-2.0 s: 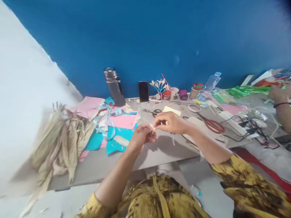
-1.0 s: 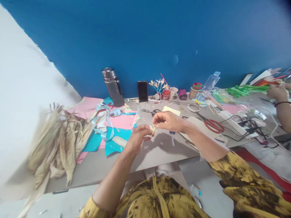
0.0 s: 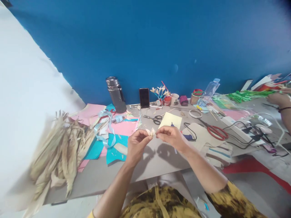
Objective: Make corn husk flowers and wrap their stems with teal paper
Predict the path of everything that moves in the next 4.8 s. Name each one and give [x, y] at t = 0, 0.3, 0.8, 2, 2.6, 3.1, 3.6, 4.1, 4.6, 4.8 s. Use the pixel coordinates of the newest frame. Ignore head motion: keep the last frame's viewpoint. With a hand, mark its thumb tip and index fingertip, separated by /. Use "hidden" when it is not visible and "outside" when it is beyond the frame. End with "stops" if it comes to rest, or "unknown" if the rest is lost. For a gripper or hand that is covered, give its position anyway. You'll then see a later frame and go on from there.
corn husk flower: [151, 133] [152, 134] [151, 133] [154, 130] [137, 132] [135, 133] [145, 131] [156, 126] [166, 127] [165, 127]
blue hot glue gun: [181, 133] [181, 133] [181, 133] [181, 133] [181, 133] [179, 133] [177, 133] [187, 130] [194, 130] [192, 134]
left hand: [153, 136]/[147, 137] [154, 137]/[150, 137] [152, 135]/[150, 138] [154, 136]/[153, 138] [136, 138]/[135, 140] [134, 138]/[134, 140] [147, 136]/[145, 139] [157, 130]/[155, 132] [169, 129]/[166, 131] [166, 129]/[165, 131]
right hand: [157, 135]/[157, 136] [153, 138]/[156, 139] [152, 138]/[155, 138] [153, 131]/[157, 137] [161, 129]/[160, 131] [166, 127]/[166, 129] [179, 137]/[177, 133] [184, 138]/[180, 133] [189, 139]/[186, 133] [181, 145]/[182, 140]

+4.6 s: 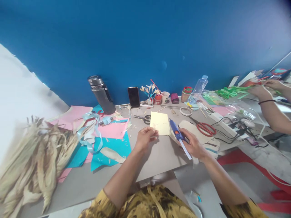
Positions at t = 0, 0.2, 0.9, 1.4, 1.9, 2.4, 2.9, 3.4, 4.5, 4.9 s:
corn husk flower: [155, 128] [154, 128] [154, 130] [154, 131] [154, 132] [154, 132] [144, 126] [124, 132] [131, 134] [136, 135]
blue hot glue gun: [177, 132] [172, 138] [168, 138] [168, 139] [168, 140] [168, 139] [169, 135] hidden [167, 139] [167, 139]
small corn husk petal: [144, 134] [144, 134] [144, 134] [144, 134] [144, 134] [144, 134] [144, 134] [144, 134] [138, 134] [138, 134]
left hand: [158, 130]/[155, 132] [155, 130]/[154, 132] [154, 130]/[155, 132] [154, 132]/[155, 133] [154, 132]/[155, 134] [153, 132]/[154, 133] [146, 129]/[145, 132] [125, 136]/[124, 140] [132, 139]/[132, 141] [138, 139]/[137, 139]
right hand: [178, 139]/[175, 133] [169, 147]/[171, 141] [167, 150]/[171, 147] [166, 149]/[172, 146] [166, 148]/[174, 147] [166, 148]/[173, 146] [168, 139]/[172, 137] [158, 133]/[157, 136] [143, 131]/[143, 132] [144, 132]/[142, 134]

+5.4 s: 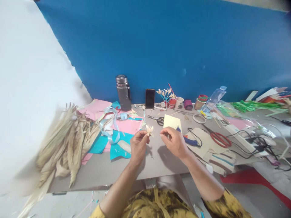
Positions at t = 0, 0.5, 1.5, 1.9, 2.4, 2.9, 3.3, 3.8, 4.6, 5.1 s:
corn husk flower: [149, 130] [152, 133] [161, 136] [164, 136] [165, 136] [165, 135] [165, 135] [166, 132] [167, 134] [168, 137]
left hand: [150, 134]/[149, 135] [154, 135]/[152, 135] [162, 139]/[159, 139] [164, 138]/[162, 138] [165, 140]/[163, 139] [166, 138]/[163, 140] [166, 137]/[164, 137] [166, 136]/[163, 137] [169, 138]/[165, 138] [168, 140]/[165, 140]
right hand: [163, 135]/[161, 136] [161, 138]/[161, 139] [162, 140]/[165, 143] [166, 139]/[168, 143] [168, 140]/[168, 142] [169, 137]/[166, 133] [168, 138]/[165, 135] [173, 134]/[172, 137] [169, 137]/[170, 139] [170, 140]/[170, 141]

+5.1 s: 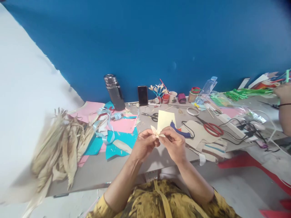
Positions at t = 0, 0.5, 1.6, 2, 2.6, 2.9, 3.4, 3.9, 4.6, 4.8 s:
corn husk flower: [157, 133] [156, 136] [155, 142] [158, 141] [160, 140] [162, 142] [162, 145] [162, 144] [157, 139] [159, 139]
left hand: [157, 137]/[156, 136] [157, 139]/[156, 139] [158, 144]/[156, 145] [160, 144]/[158, 146] [162, 144]/[159, 148] [163, 149]/[160, 150] [162, 153]/[160, 153] [163, 147]/[161, 149] [158, 142]/[157, 144] [160, 144]/[158, 144]
right hand: [159, 136]/[159, 137] [158, 138]/[158, 139] [156, 143]/[159, 142] [160, 143]/[160, 144] [169, 143]/[167, 139] [170, 147]/[165, 148] [168, 149]/[165, 151] [166, 143]/[163, 143] [162, 144]/[163, 145] [162, 144]/[164, 146]

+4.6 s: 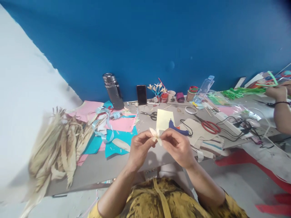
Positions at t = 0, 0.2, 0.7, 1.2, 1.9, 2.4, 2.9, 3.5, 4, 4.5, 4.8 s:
corn husk flower: [156, 136] [158, 136] [159, 135] [161, 134] [158, 136] [157, 136] [157, 138] [155, 133] [154, 130] stops
left hand: [157, 139]/[156, 141] [159, 140]/[157, 141] [159, 139]/[158, 140] [160, 139]/[157, 139] [158, 140]/[158, 141] [159, 143]/[157, 141] [160, 144]/[158, 144] [155, 135]/[154, 137] [154, 132]/[154, 135] [154, 133]/[152, 140] [152, 132]/[152, 136]
right hand: [161, 141]/[162, 141] [161, 141]/[163, 143] [160, 140]/[162, 138] [163, 137]/[165, 139] [161, 139]/[163, 142] [159, 139]/[161, 142] [161, 141]/[161, 143] [157, 136]/[158, 136] [157, 133]/[158, 134] [159, 134]/[156, 136] [159, 134]/[160, 135]

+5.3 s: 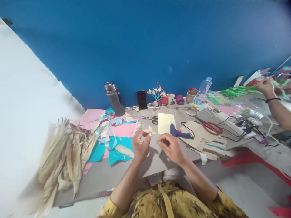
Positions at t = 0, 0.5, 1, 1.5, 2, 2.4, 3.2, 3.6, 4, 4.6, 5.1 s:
corn husk flower: [150, 131] [144, 122] [142, 118] [151, 123] [151, 124] [149, 124] [150, 123] [150, 123] [146, 121] [152, 123] [151, 123]
left hand: [149, 134]/[150, 136] [145, 127]/[143, 128] [146, 121]/[144, 123] [154, 127]/[151, 129] [151, 127]/[150, 130] [149, 126]/[149, 127] [148, 126]/[150, 126] [147, 126]/[149, 126] [147, 123]/[146, 127] [153, 127]/[152, 128] [151, 125]/[151, 126]
right hand: [159, 142]/[160, 145] [168, 152]/[169, 156] [154, 125]/[153, 125] [154, 126]/[154, 127] [155, 126]/[154, 127] [153, 126]/[152, 128] [152, 126]/[151, 126] [151, 127]/[151, 126] [151, 127]/[150, 127] [153, 128]/[154, 131] [152, 126]/[153, 130]

